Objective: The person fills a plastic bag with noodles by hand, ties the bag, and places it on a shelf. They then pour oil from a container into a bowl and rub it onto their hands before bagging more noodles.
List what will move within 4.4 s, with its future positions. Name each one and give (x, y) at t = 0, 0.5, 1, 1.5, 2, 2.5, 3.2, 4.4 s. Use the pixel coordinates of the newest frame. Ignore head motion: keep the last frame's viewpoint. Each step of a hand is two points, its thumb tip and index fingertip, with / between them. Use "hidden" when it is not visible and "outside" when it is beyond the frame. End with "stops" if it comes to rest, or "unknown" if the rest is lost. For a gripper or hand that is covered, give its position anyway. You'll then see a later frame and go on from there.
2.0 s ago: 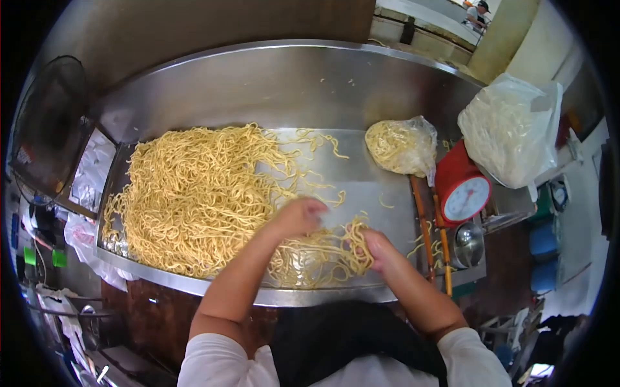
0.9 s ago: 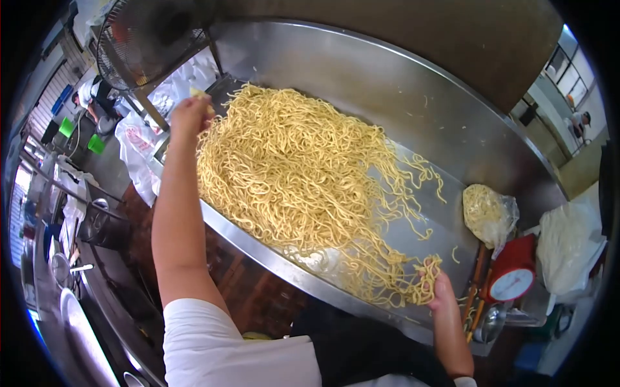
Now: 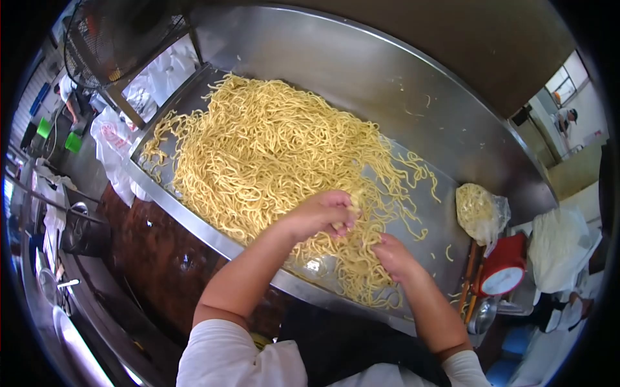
handful of yellow noodles: (373, 253) (400, 264) (434, 244) (409, 262) (485, 268) (488, 288) (503, 275) hidden
left hand: (352, 215)/(355, 212) (171, 128)/(168, 118) (404, 283)/(414, 270) (423, 267)/(420, 267) (422, 248)/(412, 251) (540, 249)/(530, 248) (462, 275)/(450, 269) (585, 220)/(586, 211)
right hand: (364, 244)/(354, 236) (398, 244)/(393, 249) (450, 221)/(436, 226) (423, 270)/(422, 259) (501, 267)/(498, 264) (500, 282)/(499, 279) (513, 273)/(513, 264) unknown

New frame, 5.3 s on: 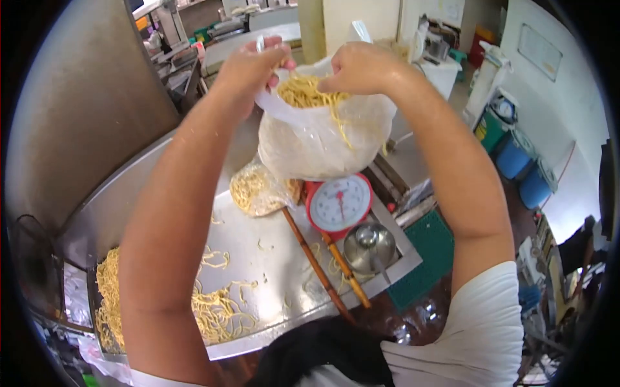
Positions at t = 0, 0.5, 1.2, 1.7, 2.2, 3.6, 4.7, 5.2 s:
white plastic bag of noodles: (325, 126) (321, 130) (323, 119) (327, 122) (318, 126) (191, 142) (203, 301) (225, 307)
handful of yellow noodles: (310, 93) (326, 97) (313, 88) (316, 90) (316, 90) hidden hidden hidden
left hand: (287, 45)/(283, 40) (309, 52)/(302, 47) (284, 24)/(274, 37) (240, 42)/(239, 51) (251, 57)/(254, 57) (62, 46)/(74, 45) (191, 301)/(176, 278) (198, 307)/(194, 295)
right hand: (327, 89)/(347, 78) (352, 128)/(364, 121) (307, 85)/(312, 84) (406, 50)/(411, 38) (344, 119)/(361, 108) unknown

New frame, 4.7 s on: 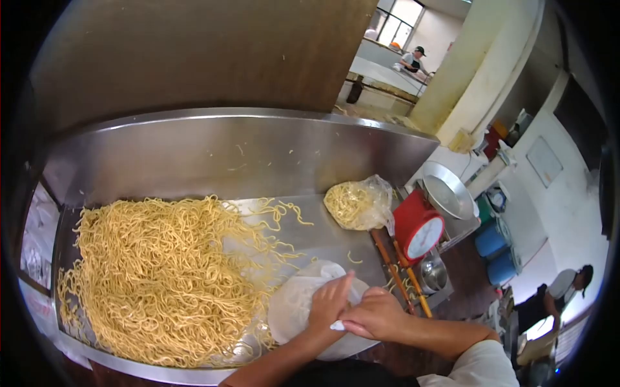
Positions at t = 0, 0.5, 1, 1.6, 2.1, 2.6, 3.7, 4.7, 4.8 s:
white plastic bag of noodles: (308, 308) (336, 316) (364, 315) (347, 327) (333, 324) (331, 324) (342, 326) (362, 321) (361, 320)
left hand: (358, 306)/(354, 280) (343, 313)/(345, 301) (366, 340)/(362, 342) (339, 335)/(323, 306) (369, 300)/(365, 283) (362, 310)/(364, 301) (359, 306)/(363, 289) (359, 313)/(362, 301) (355, 309)/(352, 290)
right hand: (345, 326)/(344, 320) (360, 308)/(358, 309) (350, 285)/(356, 292) (370, 321)/(377, 318) (374, 300)/(375, 296) (372, 301)/(368, 307) (377, 303)/(374, 299) (375, 328)/(373, 322) (376, 319)/(376, 311)

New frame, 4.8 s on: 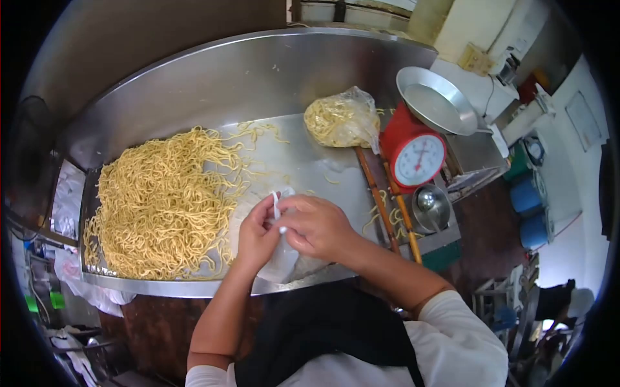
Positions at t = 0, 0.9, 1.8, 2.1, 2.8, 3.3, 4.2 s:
white plastic bag of noodles: (276, 234) (278, 238) (244, 249) (255, 244) (252, 243) (255, 240) (262, 235)
left hand: (282, 223)/(280, 200) (270, 237)/(273, 226) (281, 226)/(269, 200) (284, 232)/(283, 211) (282, 246)/(276, 245) (283, 240)/(281, 237) (267, 240)/(264, 242)
right hand: (283, 234)/(282, 222) (285, 219)/(287, 220) (277, 226)/(276, 219) (294, 213)/(297, 214) (293, 241)/(286, 237) (287, 239)/(283, 234) (283, 206)/(295, 208)

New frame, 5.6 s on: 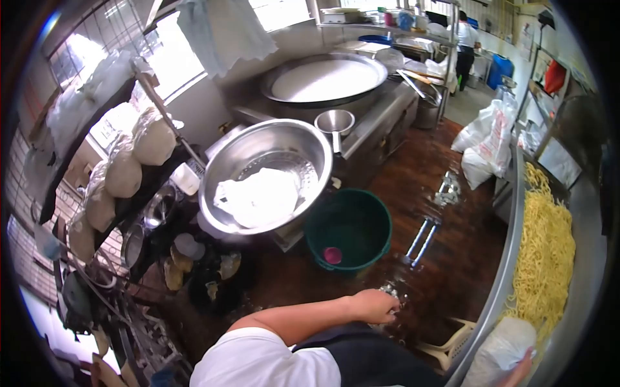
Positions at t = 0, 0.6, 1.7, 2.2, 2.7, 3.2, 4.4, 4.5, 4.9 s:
white plastic bag of noodles: (502, 353) (346, 301) (125, 133) (118, 132) hidden hidden hidden hidden hidden
left hand: (393, 315)/(393, 308) (286, 322)/(324, 305) (128, 164)/(136, 160) (154, 203)/(169, 199) (195, 217)/(213, 216) (297, 356)/(319, 354) outside outside outside
right hand: (528, 343)/(519, 351) (419, 264)/(410, 281) (122, 125)/(124, 119) (124, 149)/(124, 138) (260, 259)/(272, 257) (329, 386)/(337, 384) outside outside outside

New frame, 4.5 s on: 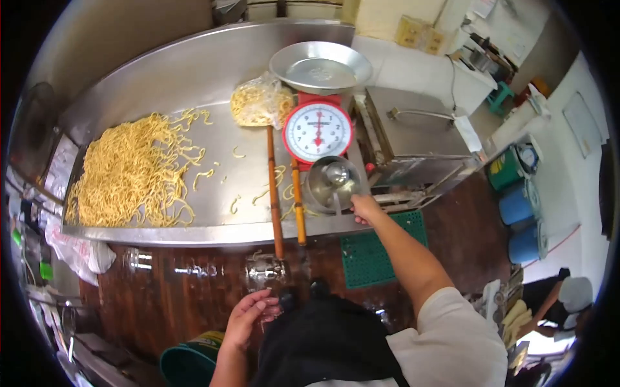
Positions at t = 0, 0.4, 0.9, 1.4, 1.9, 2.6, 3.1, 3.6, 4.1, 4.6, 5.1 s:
small steel bowl: (332, 184) (357, 211) (440, 254) (498, 207) (514, 170) (498, 140) (494, 147) (480, 158) (468, 157) (464, 173) (456, 188)
metal ladle: (336, 179) (363, 205) (452, 251) (502, 200) (516, 164) (500, 135) (497, 142) (480, 157) (466, 156) (462, 171) (455, 186)
blue Royal Ace oil tin: hidden hidden hidden (451, 132) (451, 132) (451, 132) (451, 132) (451, 132) (451, 135) (458, 142) (456, 155)
left hand: (261, 300)/(267, 291) (313, 227)/(314, 227) (430, 255)/(428, 249) (492, 203)/(488, 201) (510, 168)/(507, 166) (498, 142)/(492, 140) (499, 153)/(493, 152) (485, 167)/(477, 167) (471, 165)/(462, 165) (466, 180)/(458, 180) (461, 194)/(453, 195)
right hand: (353, 195)/(353, 207) (382, 222)/(382, 237) (472, 269)/(462, 278) (504, 238)/(501, 243) (515, 216)/(512, 218) (507, 162)/(507, 166) (494, 123)/(494, 125) (464, 126)/(462, 124) (453, 120)/(451, 116) (469, 145)/(470, 144) (473, 173)/(471, 171)

